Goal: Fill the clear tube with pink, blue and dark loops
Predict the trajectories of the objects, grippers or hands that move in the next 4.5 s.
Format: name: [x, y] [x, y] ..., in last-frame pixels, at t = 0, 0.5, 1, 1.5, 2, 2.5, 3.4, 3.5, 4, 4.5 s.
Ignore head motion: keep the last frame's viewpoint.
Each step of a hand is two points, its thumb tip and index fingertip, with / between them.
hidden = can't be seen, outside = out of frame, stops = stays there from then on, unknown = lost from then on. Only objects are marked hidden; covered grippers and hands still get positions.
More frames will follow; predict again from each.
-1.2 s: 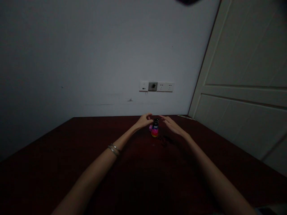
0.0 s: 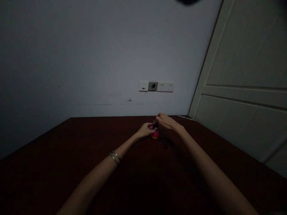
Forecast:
dark hair loop: hidden hidden hidden [170, 141] [169, 141] [164, 121] [157, 120] stops
left hand: [155, 131]/[155, 129] [155, 131]/[156, 128] [150, 129]/[150, 127] [139, 128]/[141, 128] [138, 128]/[140, 129] [138, 128]/[140, 129] [138, 128]/[140, 129] [138, 128]/[140, 129] [142, 130]/[141, 132] [157, 148]/[159, 147]
right hand: [156, 117]/[156, 123] [168, 114]/[164, 118] [174, 145]/[166, 138] [171, 141]/[169, 142] [172, 141]/[169, 141] [164, 122]/[163, 121] [156, 119]/[154, 120] [155, 119]/[155, 119] [166, 133]/[165, 132] [167, 142]/[162, 139]

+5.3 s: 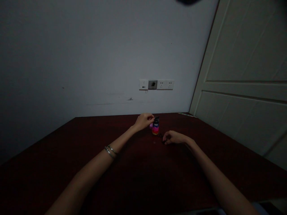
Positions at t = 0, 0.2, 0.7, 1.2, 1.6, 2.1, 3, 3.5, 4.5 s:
dark hair loop: [164, 142] [163, 142] [163, 142] [163, 141] [164, 133] [158, 116] stops
left hand: [154, 119]/[154, 120] [155, 116]/[155, 117] [156, 117]/[156, 117] [140, 118]/[142, 121] [135, 122]/[137, 126] stops
right hand: [166, 145]/[163, 142] [166, 144]/[164, 143] [167, 144]/[163, 143] [167, 143]/[164, 143] [167, 133]/[165, 134] [159, 116]/[158, 116] [160, 113]/[159, 113] [166, 136]/[160, 134] [168, 141]/[164, 142]

